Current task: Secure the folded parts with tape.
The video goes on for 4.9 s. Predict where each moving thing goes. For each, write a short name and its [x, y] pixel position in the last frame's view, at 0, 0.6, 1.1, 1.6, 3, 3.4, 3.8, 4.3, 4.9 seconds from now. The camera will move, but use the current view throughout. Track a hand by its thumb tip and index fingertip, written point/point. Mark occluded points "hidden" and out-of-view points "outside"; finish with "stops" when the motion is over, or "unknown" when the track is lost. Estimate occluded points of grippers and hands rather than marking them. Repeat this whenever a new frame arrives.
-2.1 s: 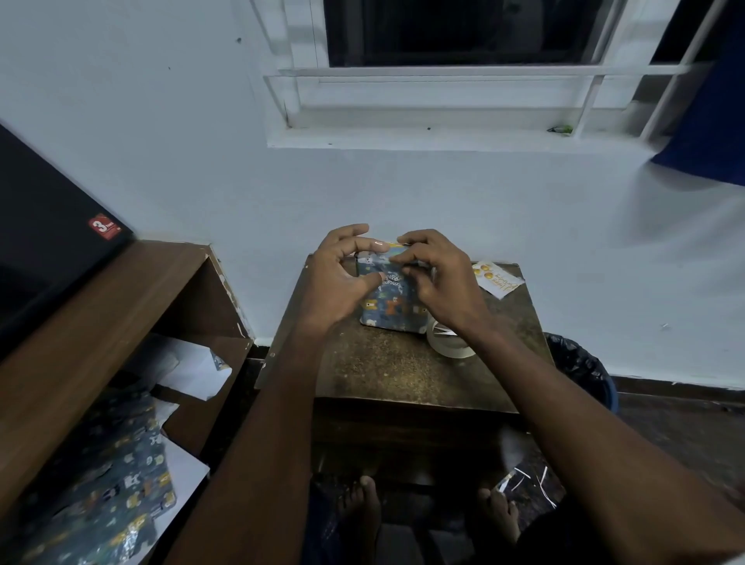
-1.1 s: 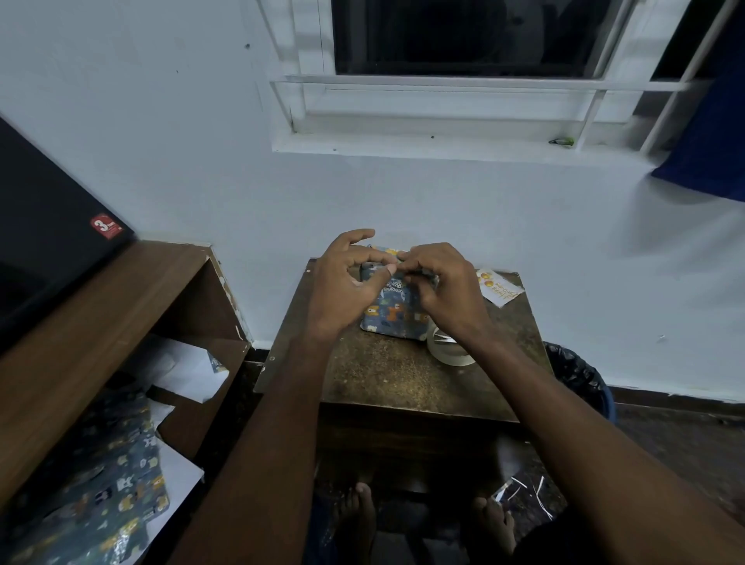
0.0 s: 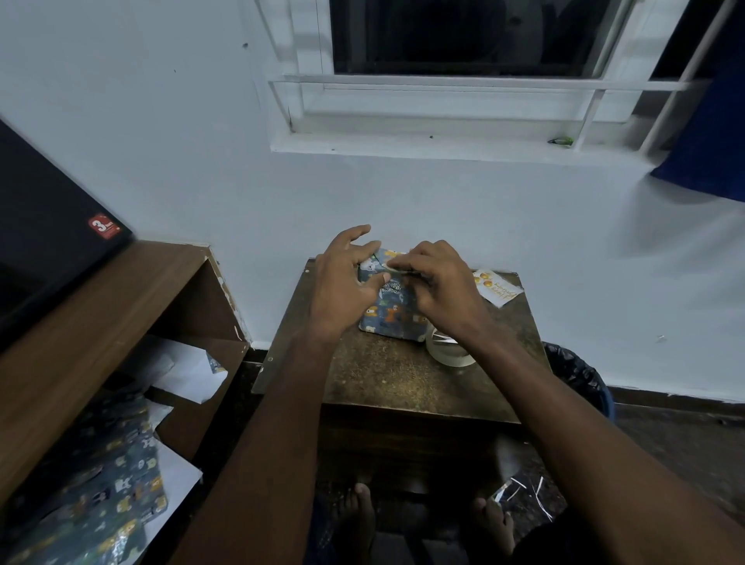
box wrapped in blue patterned paper: [392, 297] [393, 295] [399, 296] [409, 300] [395, 315] [366, 308] stops
roll of clear tape: [452, 346] [452, 346] [452, 346] [447, 342] [455, 320] [451, 323] stops
left hand: [385, 274]/[379, 242] [395, 285]/[382, 233] [400, 292]/[390, 234] [407, 299]/[404, 238] [412, 342]/[408, 290] [452, 295]/[450, 288] [445, 292]/[448, 289] [441, 274]/[438, 278] [449, 287]/[444, 271]
right hand: [413, 279]/[391, 261] [397, 291]/[407, 234] [407, 300]/[428, 241] [452, 366]/[448, 355] [461, 317]/[451, 294] [459, 307]/[449, 256] [461, 310]/[452, 256] [450, 306]/[451, 301] [454, 305]/[448, 296]

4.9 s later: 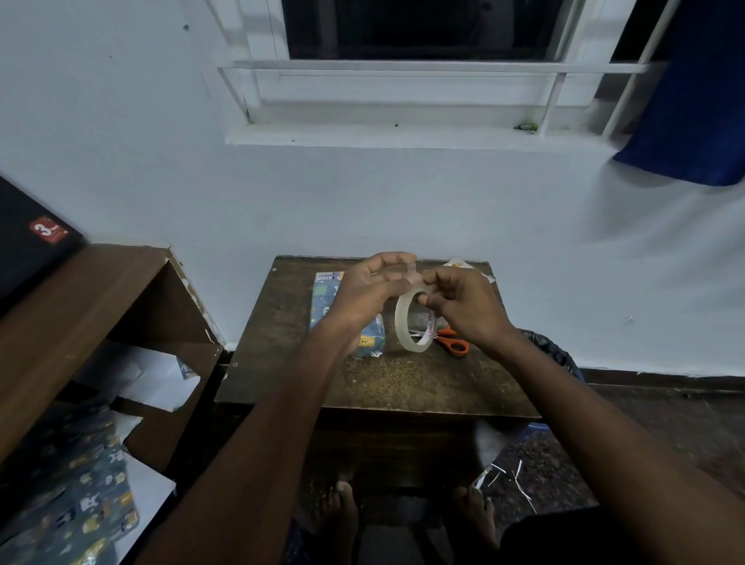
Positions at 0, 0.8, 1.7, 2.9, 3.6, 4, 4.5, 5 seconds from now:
box wrapped in blue patterned paper: [331, 303] [331, 303] [331, 303] [331, 303] [331, 303] [331, 303] [331, 303] [365, 331]
roll of clear tape: [414, 320] [399, 315] [406, 317] [399, 319] [401, 324] [408, 303] [414, 312] [419, 335]
orange-handled scissors: [447, 340] [444, 332] [441, 301] [443, 310] [414, 334] stops
left hand: [415, 281]/[410, 264] [385, 289]/[403, 271] [383, 300]/[415, 276] [406, 290]/[393, 257] [400, 290]/[392, 251] [404, 281]/[379, 248] [364, 282]/[340, 236] [367, 301]/[342, 242]
right hand: [422, 299]/[415, 290] [453, 334]/[449, 315] [454, 325]/[444, 304] [455, 322]/[450, 311] [405, 302]/[395, 297] [416, 293]/[411, 294] [420, 320]/[414, 309] [397, 335]/[416, 330]

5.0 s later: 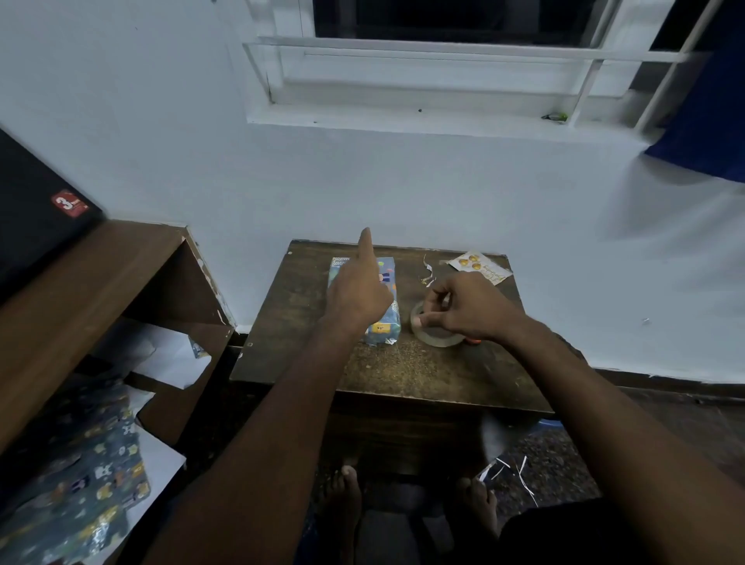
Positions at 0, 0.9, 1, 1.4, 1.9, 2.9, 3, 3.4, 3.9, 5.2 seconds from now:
box wrapped in blue patterned paper: [382, 317] [383, 268] [385, 265] [391, 257] [377, 259] [372, 252] [370, 251] [371, 247] [371, 250] [381, 278]
left hand: [383, 287]/[361, 227] [373, 228]/[332, 187] [376, 230]/[330, 186] [381, 242]/[322, 183] [365, 277]/[342, 180] [389, 270]/[386, 233] [387, 270]/[386, 235] [384, 264]/[386, 234] [378, 240]/[382, 232] [362, 301]/[371, 256]
right hand: [413, 323]/[432, 318] [394, 266]/[401, 256] [398, 259]/[402, 251] [402, 254]/[408, 239] [390, 243]/[405, 211] [389, 248]/[390, 228] [389, 247]/[391, 227] [402, 251]/[389, 225] [384, 247]/[390, 230] [425, 314]/[411, 295]

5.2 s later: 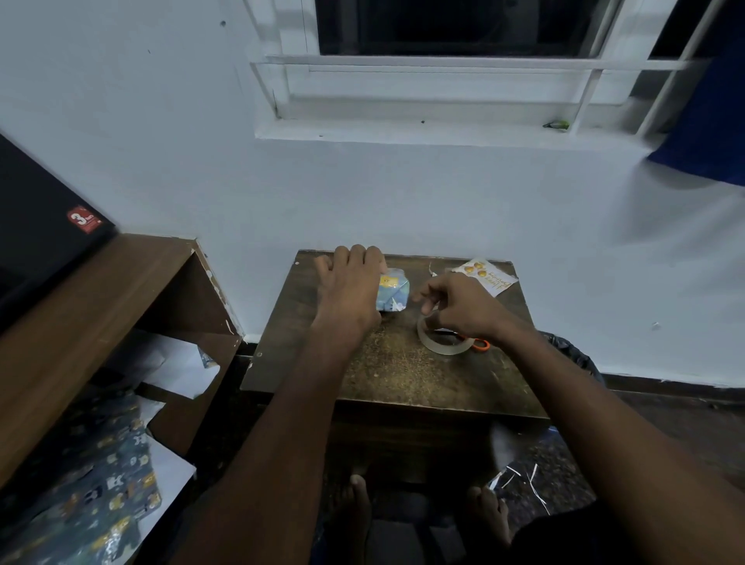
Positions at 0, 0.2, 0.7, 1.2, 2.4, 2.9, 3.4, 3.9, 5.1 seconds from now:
box wrapped in blue patterned paper: [390, 291] [389, 302] [394, 330] stops
roll of clear tape: [445, 333] [442, 334] [442, 308] [453, 299] [443, 317] [432, 317] stops
orange-handled scissors: [470, 341] [470, 341] [470, 341] [470, 341] [470, 341] [485, 333] [486, 328] [485, 296] [473, 295]
left hand: [369, 311]/[378, 266] [377, 342]/[383, 275] [420, 290]/[425, 280] [442, 280]/[446, 277] [439, 281]/[440, 262] [434, 283]/[434, 267] [403, 280]/[430, 264] [398, 284]/[429, 266] [408, 288]/[429, 253]
right hand: [432, 322]/[417, 304] [431, 346]/[424, 329] [461, 320]/[449, 313] [461, 303]/[456, 284] [444, 299]/[437, 300] [477, 331]/[474, 326] [477, 330]/[478, 312] [488, 317]/[477, 298] [467, 315]/[458, 284]

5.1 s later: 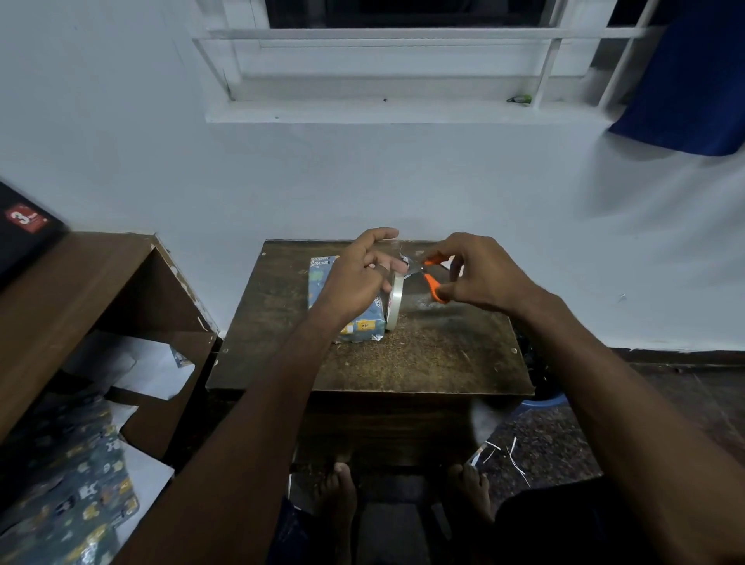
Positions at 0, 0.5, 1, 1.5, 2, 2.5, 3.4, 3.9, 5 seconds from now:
box wrapped in blue patterned paper: [361, 317] [361, 317] [361, 317] [361, 317] [361, 317] [361, 317] [359, 253] [345, 244] [356, 245]
roll of clear tape: [395, 301] [389, 296] [400, 301] [409, 285] [410, 283] [426, 316] stops
orange-handled scissors: [430, 275] [435, 311] [426, 313] stops
left hand: [374, 272]/[394, 235] [386, 264]/[377, 222] [403, 270]/[391, 222] [402, 251]/[373, 215] [382, 265]/[355, 222] [382, 286]/[356, 228] [357, 231]/[317, 191] [338, 231]/[323, 188] [341, 241]/[369, 227]
right hand: [435, 296]/[425, 265] [454, 307]/[436, 302] [404, 282]/[397, 253] [417, 263]/[414, 266] [419, 271]/[417, 270] [423, 321]/[426, 319] [389, 252]/[381, 250] [377, 244]/[377, 240] [375, 244]/[372, 232]

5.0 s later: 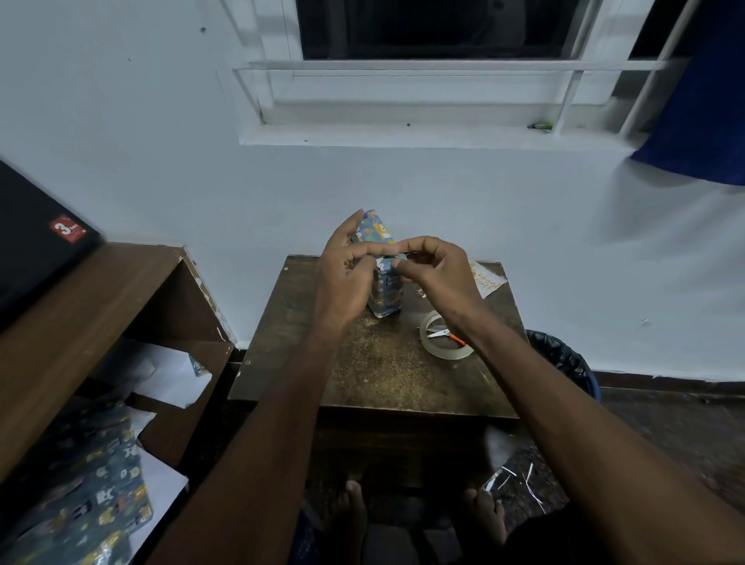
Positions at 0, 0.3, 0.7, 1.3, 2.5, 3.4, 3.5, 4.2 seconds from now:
box wrapped in blue patterned paper: [381, 266] [381, 266] [381, 266] [381, 265] [369, 280] [375, 303] [346, 298] [346, 298]
roll of clear tape: [446, 335] [446, 335] [446, 335] [446, 335] [446, 335] [446, 335] [446, 335] [451, 302]
left hand: [365, 260]/[393, 248] [370, 256]/[393, 249] [384, 255]/[391, 246] [385, 250]/[384, 240] [350, 239]/[336, 244] [366, 282]/[371, 290] [390, 297]/[396, 303] [430, 291]/[436, 283]
right hand: [398, 264]/[395, 253] [394, 270]/[398, 255] [394, 268]/[400, 257] [393, 267]/[398, 261] [408, 265]/[402, 268] [430, 318]/[399, 318] [437, 326]/[406, 325] [461, 320]/[463, 313]

